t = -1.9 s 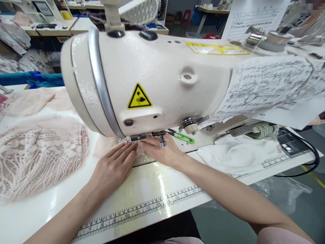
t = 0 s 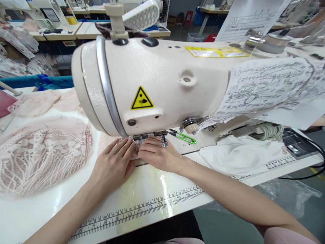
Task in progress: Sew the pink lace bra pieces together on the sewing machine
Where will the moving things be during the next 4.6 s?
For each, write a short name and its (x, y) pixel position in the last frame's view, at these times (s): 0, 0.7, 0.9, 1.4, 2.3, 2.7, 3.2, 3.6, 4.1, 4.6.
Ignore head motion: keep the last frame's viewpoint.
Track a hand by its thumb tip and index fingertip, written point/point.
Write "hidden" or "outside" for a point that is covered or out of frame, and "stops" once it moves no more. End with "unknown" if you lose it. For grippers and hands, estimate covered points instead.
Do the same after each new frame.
left hand: (133, 158)/(136, 144) (138, 156)/(140, 143) (138, 155)/(141, 142) (133, 156)/(138, 151) (133, 156)/(137, 144) (134, 155)/(137, 144) (133, 154)/(137, 143) (135, 154)/(139, 143) (131, 156)/(140, 146) (133, 155)/(136, 145)
right hand: (144, 149)/(142, 156) (147, 147)/(144, 147) (148, 145)/(144, 143) unknown

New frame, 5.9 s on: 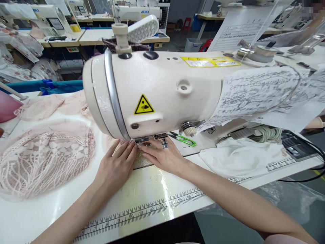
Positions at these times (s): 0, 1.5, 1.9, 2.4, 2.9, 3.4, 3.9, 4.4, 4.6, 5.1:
pink lace bra piece: (114, 144) (113, 140) (112, 140) (113, 138) (112, 132) (113, 133) (114, 134) (114, 142) stops
pink lace bra piece: (47, 159) (47, 159) (47, 159) (47, 159) (47, 159) (47, 159) (47, 159) (47, 159) (51, 156) (138, 182)
left hand: (133, 157)/(137, 146) (134, 157)/(140, 145) (134, 156)/(137, 142) (133, 157)/(138, 142) (130, 143)/(131, 138) (127, 142)/(127, 136) (126, 142)/(130, 139) (85, 139)/(89, 138) (68, 157)/(72, 156) (154, 203)/(159, 209)
right hand: (144, 152)/(140, 145) (145, 150)/(140, 142) (147, 149)/(143, 142) (147, 147)/(145, 141) (149, 145)/(147, 140) (147, 144)/(150, 146) (146, 145)/(151, 151) (146, 147)/(146, 146) (146, 147)/(145, 145) (152, 143)/(148, 142)

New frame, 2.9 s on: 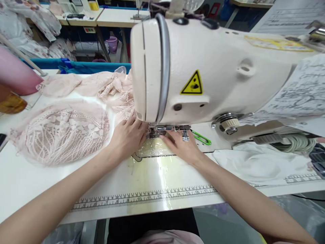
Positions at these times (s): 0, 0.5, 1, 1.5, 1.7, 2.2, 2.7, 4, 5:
pink lace bra piece: (129, 117) (129, 118) (130, 119) (131, 127) stops
pink lace bra piece: (62, 133) (62, 133) (62, 133) (62, 133) (67, 133) (146, 169) (136, 162) (139, 157) (133, 147)
left hand: (146, 131)/(145, 126) (142, 129)/(142, 124) (140, 129)/(144, 127) (104, 120)/(106, 120) (87, 134)/(90, 135) (169, 190)/(172, 197) (155, 159)/(163, 148) (150, 143)/(155, 131) (126, 170)/(135, 162)
right hand: (163, 135)/(161, 131) (162, 135)/(163, 136) (161, 135)/(164, 142) (161, 137)/(160, 136) (162, 136)/(160, 135) (168, 133)/(163, 132) (169, 140)/(165, 145) (167, 136)/(159, 136) (167, 146)/(157, 145)

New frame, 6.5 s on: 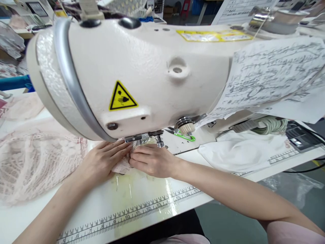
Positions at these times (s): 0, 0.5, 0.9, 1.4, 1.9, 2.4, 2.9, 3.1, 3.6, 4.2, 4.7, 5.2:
pink lace bra piece: (123, 159) (123, 156) (126, 156) (126, 151) (124, 152) (120, 152) (117, 150) (117, 150) (116, 147) (115, 147) (113, 146) (117, 152)
left hand: (124, 163)/(134, 144) (122, 160)/(134, 144) (128, 161)/(135, 143) (130, 159)/(136, 143) (127, 158)/(136, 146) (120, 160)/(132, 148) (123, 158)/(131, 147) (126, 158)/(131, 145) (128, 158)/(132, 144) (128, 157)/(136, 147) (122, 156)/(132, 147) (126, 164)/(125, 166)
right hand: (135, 160)/(132, 162) (138, 154)/(134, 158) (144, 146)/(141, 153) (144, 145)/(141, 149) (147, 143)/(141, 147) (138, 152)/(134, 153) (139, 150)/(138, 154) (144, 147)/(137, 150) (143, 147)/(139, 146) (145, 142)/(139, 144) (143, 147)/(136, 149) (134, 163)/(132, 164)

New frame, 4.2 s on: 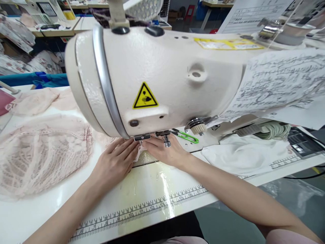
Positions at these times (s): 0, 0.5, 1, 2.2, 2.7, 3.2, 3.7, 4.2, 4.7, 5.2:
pink lace bra piece: (121, 145) (119, 144) (123, 150) (125, 152) (126, 150) (125, 146) (117, 143) (117, 144) (116, 143) (111, 141)
left hand: (134, 155)/(142, 146) (128, 154)/(138, 145) (132, 162)/(131, 164) (132, 162)/(138, 143) (137, 163)/(139, 142) (137, 160)/(140, 143) (136, 159)/(143, 151) (131, 156)/(136, 151) (130, 154)/(134, 151) (128, 154)/(138, 145)
right hand: (151, 142)/(144, 144) (149, 146)/(141, 148) (140, 161)/(138, 162) (136, 170)/(139, 169) (144, 159)/(143, 163) (149, 150)/(146, 156) (149, 147)/(146, 152) (143, 152)/(141, 157) (146, 146)/(142, 152) (147, 143)/(139, 145)

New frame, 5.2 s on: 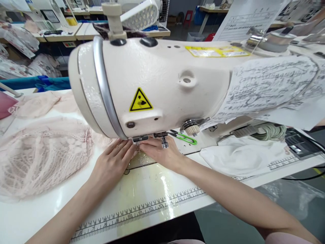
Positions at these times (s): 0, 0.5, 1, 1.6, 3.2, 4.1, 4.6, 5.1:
pink lace bra piece: (111, 142) (110, 143) (109, 142) (107, 143) (109, 131) (102, 127) stops
left hand: (127, 156)/(137, 146) (133, 155)/(139, 144) (134, 154)/(139, 145) (134, 154)/(138, 143) (116, 136)/(115, 134) (94, 140)/(97, 138) (106, 146)/(111, 139) (116, 156)/(113, 154)

